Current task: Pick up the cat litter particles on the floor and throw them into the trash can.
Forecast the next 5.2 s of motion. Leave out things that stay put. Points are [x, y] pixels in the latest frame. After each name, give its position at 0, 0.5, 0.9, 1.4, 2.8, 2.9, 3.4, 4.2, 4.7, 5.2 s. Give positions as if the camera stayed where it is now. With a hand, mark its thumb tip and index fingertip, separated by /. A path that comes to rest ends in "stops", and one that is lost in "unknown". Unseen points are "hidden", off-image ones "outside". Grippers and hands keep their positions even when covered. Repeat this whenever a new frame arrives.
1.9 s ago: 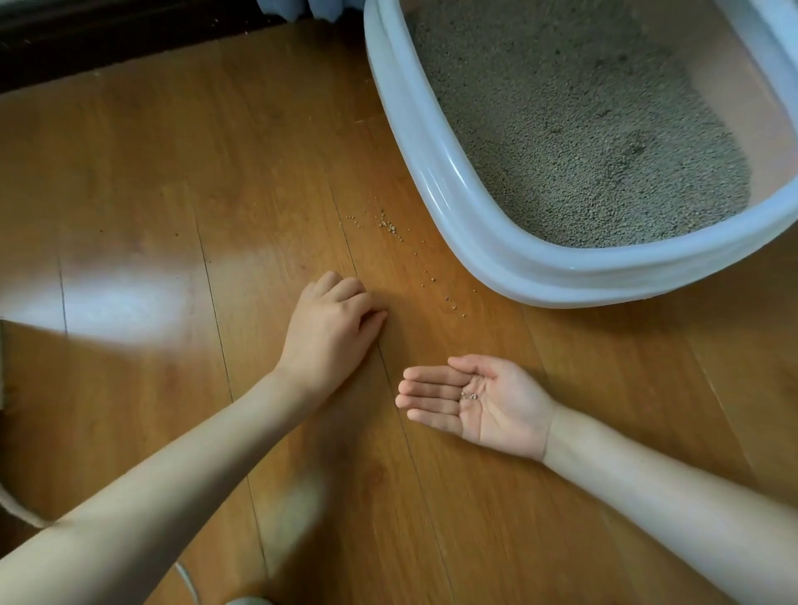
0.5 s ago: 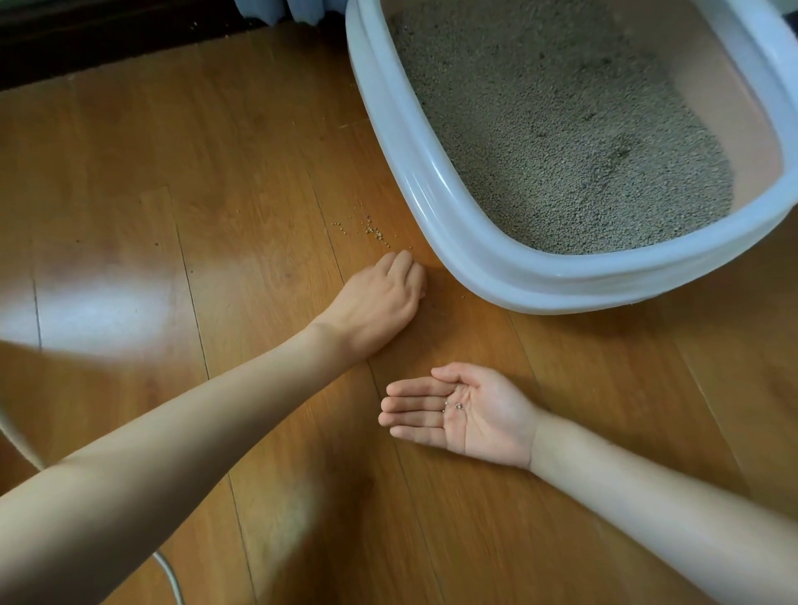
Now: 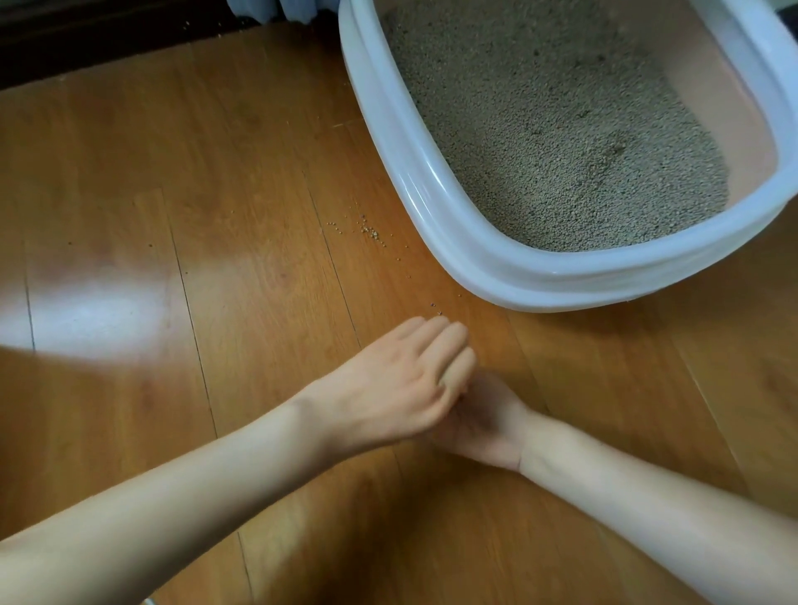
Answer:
cat litter particles: [453, 404] [455, 403] [449, 403] [447, 402] [451, 401] [451, 401] [448, 400] [453, 405] [453, 406] [447, 385]
left hand: [460, 347]/[450, 363] [429, 305]/[431, 304] [431, 295]/[429, 302] [414, 306]/[428, 301] [418, 306]/[424, 305] [426, 301]/[425, 305] [439, 308]/[430, 315] [460, 286]/[457, 276] [452, 298]/[443, 288] [471, 347]/[456, 349]
right hand: [422, 369]/[400, 370] [422, 374]/[388, 399] [415, 373]/[380, 399] [413, 371]/[380, 399] [421, 366]/[382, 387] [421, 367]/[382, 388] [414, 368]/[375, 388] [418, 372]/[380, 395] [423, 375]/[392, 401] [430, 339]/[417, 334]

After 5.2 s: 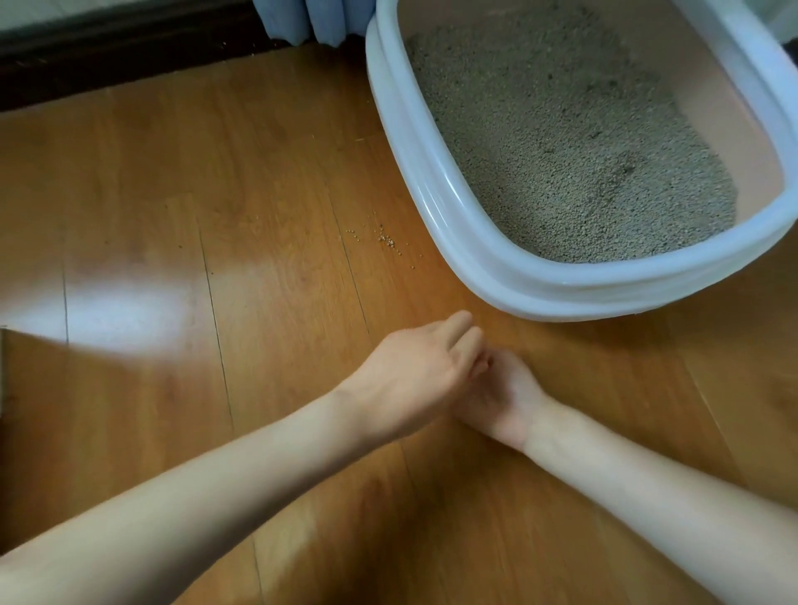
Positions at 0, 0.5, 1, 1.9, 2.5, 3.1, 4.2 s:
cat litter particles: [458, 388] [454, 367] [448, 362] [448, 361] [445, 361] stops
left hand: [482, 352]/[467, 354] [389, 281]/[340, 222] [393, 257]/[395, 225] [390, 236]/[382, 243] [432, 319]/[440, 321] [334, 242]/[338, 232] [349, 236]/[347, 244]
right hand: [443, 343]/[430, 338] [430, 345]/[392, 354] [426, 341]/[389, 352] [428, 339]/[391, 345] [426, 302]/[418, 296] [417, 339]/[382, 339] [415, 342]/[379, 346]

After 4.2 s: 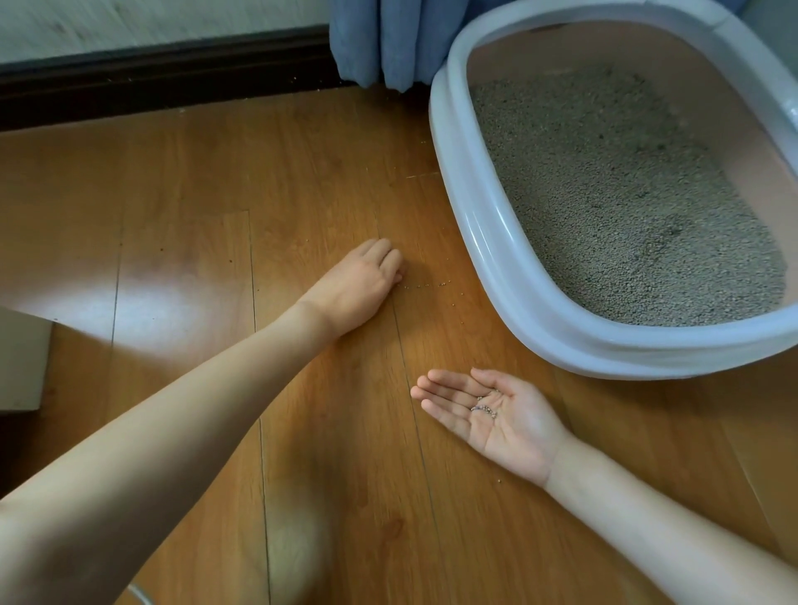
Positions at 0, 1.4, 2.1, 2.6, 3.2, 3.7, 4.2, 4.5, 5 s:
cat litter particles: [485, 409] [486, 414] [485, 406] [484, 401] [510, 405] [518, 409] [520, 406] [526, 407] [514, 408]
left hand: [396, 268]/[391, 275] [409, 285]/[409, 285] [481, 389]/[491, 397] [450, 343]/[468, 337] [429, 504]/[419, 440] [423, 455]/[410, 455] [482, 466]/[466, 473] [496, 456]/[486, 461] [498, 394]/[506, 398]
right hand: [462, 384]/[420, 382] [462, 381]/[423, 391] [474, 377]/[449, 361] [458, 365]/[435, 368] [490, 359]/[454, 370] [498, 368]/[460, 375] [501, 364]/[466, 368] [508, 365]/[473, 369] [472, 375]/[475, 357]

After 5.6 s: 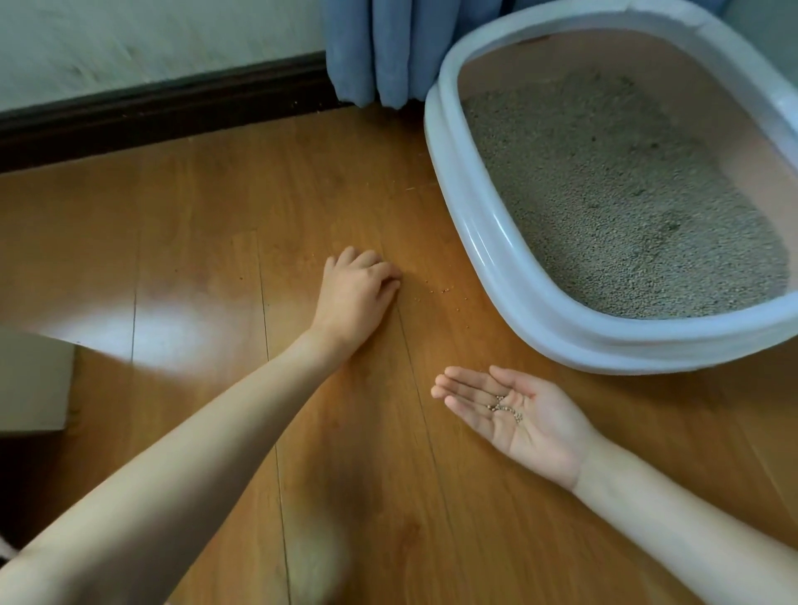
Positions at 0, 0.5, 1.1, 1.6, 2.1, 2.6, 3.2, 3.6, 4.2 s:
left hand: [391, 277]/[394, 274] [409, 293]/[405, 297] [415, 291]/[403, 301] [496, 379]/[484, 385] [437, 288]/[429, 293] [425, 292]/[426, 291] [485, 378]/[476, 387] [391, 289]/[394, 288] [394, 281]/[387, 283]
right hand: [480, 378]/[436, 378] [477, 373]/[436, 378] [476, 373]/[437, 383] [481, 355]/[476, 355] [477, 379]/[439, 386] [476, 383]/[437, 391] [489, 370]/[470, 358] [475, 369]/[439, 377] [472, 377]/[435, 386]

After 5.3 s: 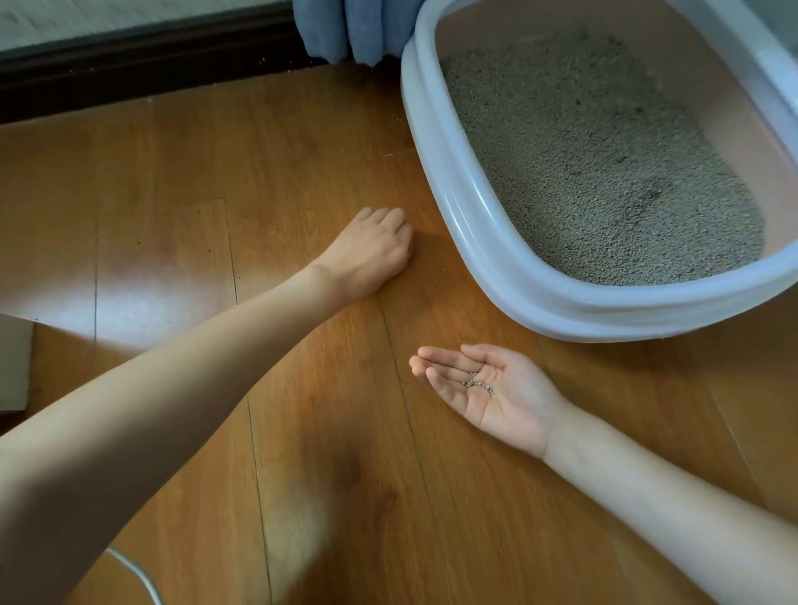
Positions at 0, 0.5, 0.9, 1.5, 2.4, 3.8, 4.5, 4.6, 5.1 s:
cat litter particles: [478, 384] [478, 385] [479, 385] [480, 387] [482, 390] [484, 393] [473, 376] [471, 374] [464, 361]
left hand: [403, 246]/[391, 246] [387, 263]/[383, 264] [395, 247]/[401, 240] [465, 337]/[454, 340] [425, 244]/[417, 249] [438, 257]/[423, 262] [471, 324]/[455, 331] [460, 326]/[448, 332] [402, 252]/[403, 246]
right hand: [452, 350]/[416, 359] [453, 351]/[416, 359] [453, 352]/[417, 360] [443, 334]/[434, 328] [458, 356]/[421, 363] [458, 363]/[421, 370] [450, 321]/[441, 318] [441, 316]/[433, 312] [441, 329]/[400, 332]

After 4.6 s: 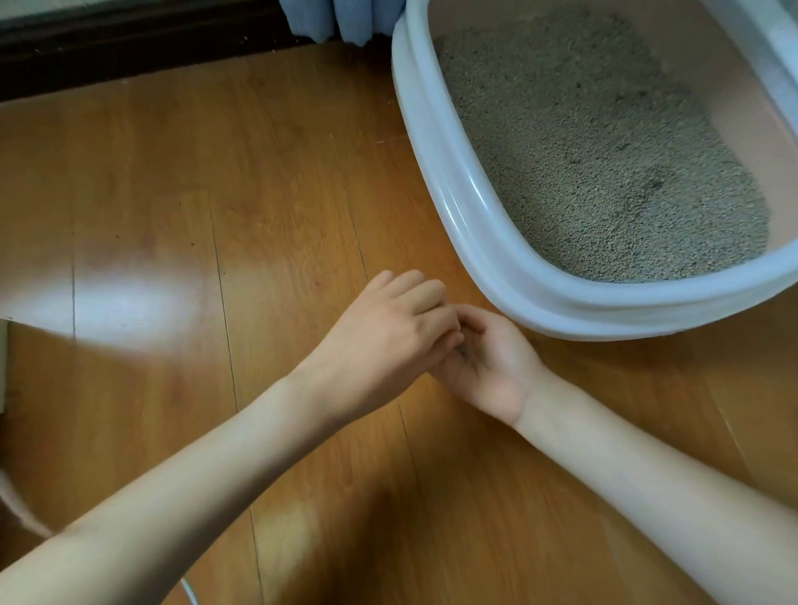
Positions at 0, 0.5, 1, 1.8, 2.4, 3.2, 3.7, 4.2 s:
left hand: [455, 327]/[442, 332] [395, 246]/[395, 240] [410, 232]/[406, 231] unknown
right hand: [435, 314]/[427, 311] [435, 328]/[392, 331] [438, 334]/[399, 339] unknown

